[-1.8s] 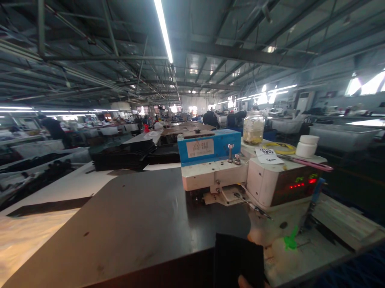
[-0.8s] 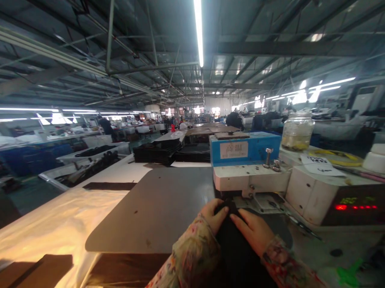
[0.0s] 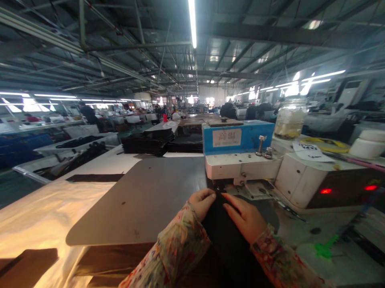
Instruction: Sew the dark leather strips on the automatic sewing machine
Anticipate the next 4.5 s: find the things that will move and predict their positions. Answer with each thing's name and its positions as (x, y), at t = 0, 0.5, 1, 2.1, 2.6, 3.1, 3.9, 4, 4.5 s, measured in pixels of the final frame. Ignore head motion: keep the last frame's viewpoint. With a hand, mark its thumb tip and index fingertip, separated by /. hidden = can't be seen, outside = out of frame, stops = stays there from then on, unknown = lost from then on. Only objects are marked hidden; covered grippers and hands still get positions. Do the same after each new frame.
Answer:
dark leather strip: (235, 252) (228, 253) (233, 250) (235, 247) (234, 246) (231, 237) (230, 235) (230, 234) (228, 226)
left hand: (217, 196)/(218, 198) (216, 196)/(218, 198) (216, 199)/(217, 197) (223, 207)/(218, 197) stops
right hand: (227, 206)/(221, 195) (228, 210)/(216, 200) (226, 199)/(218, 194) (220, 191)/(219, 191) stops

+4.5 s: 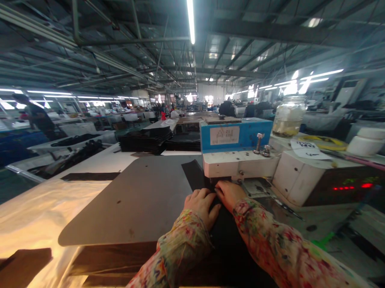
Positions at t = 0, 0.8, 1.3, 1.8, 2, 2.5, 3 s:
dark leather strip: (225, 224) (221, 214) (218, 202) (213, 193) (210, 189) (201, 179) (194, 171)

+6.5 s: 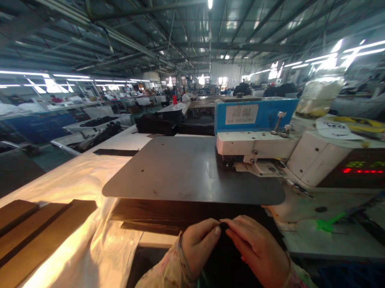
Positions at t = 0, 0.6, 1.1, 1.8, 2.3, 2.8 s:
dark leather strip: (226, 262) (224, 265) (227, 267) (233, 271) (240, 267) (241, 270)
left hand: (221, 230)/(227, 235) (223, 232)/(222, 242) (224, 232)/(225, 244) (226, 248)/(233, 254) (230, 244)/(232, 243) (233, 246)/(227, 259)
right hand: (231, 233)/(220, 224) (228, 233)/(222, 219) (232, 231)/(224, 228) (233, 233)/(228, 238) (240, 229)/(230, 229) (240, 231)/(236, 235)

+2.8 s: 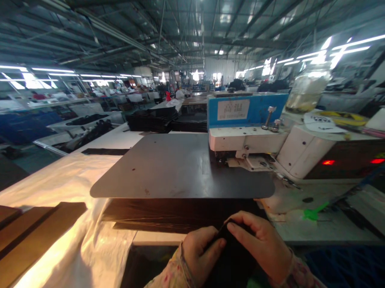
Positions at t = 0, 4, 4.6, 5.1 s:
dark leather strip: hidden (220, 202) (228, 204) (228, 208)
left hand: (225, 239)/(219, 253) (218, 222)/(227, 195) (218, 163)/(219, 164) (217, 166)/(218, 168)

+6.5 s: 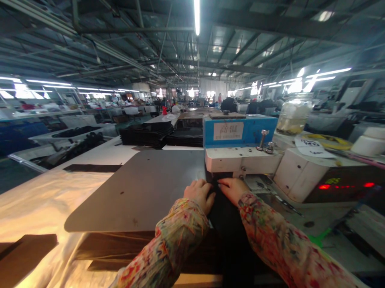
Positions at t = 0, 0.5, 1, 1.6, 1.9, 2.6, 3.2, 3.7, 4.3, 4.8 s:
dark leather strip: (230, 240) (230, 238) (227, 235) (225, 230) (224, 226) (222, 218) (220, 207) (215, 196) (209, 184) (203, 177)

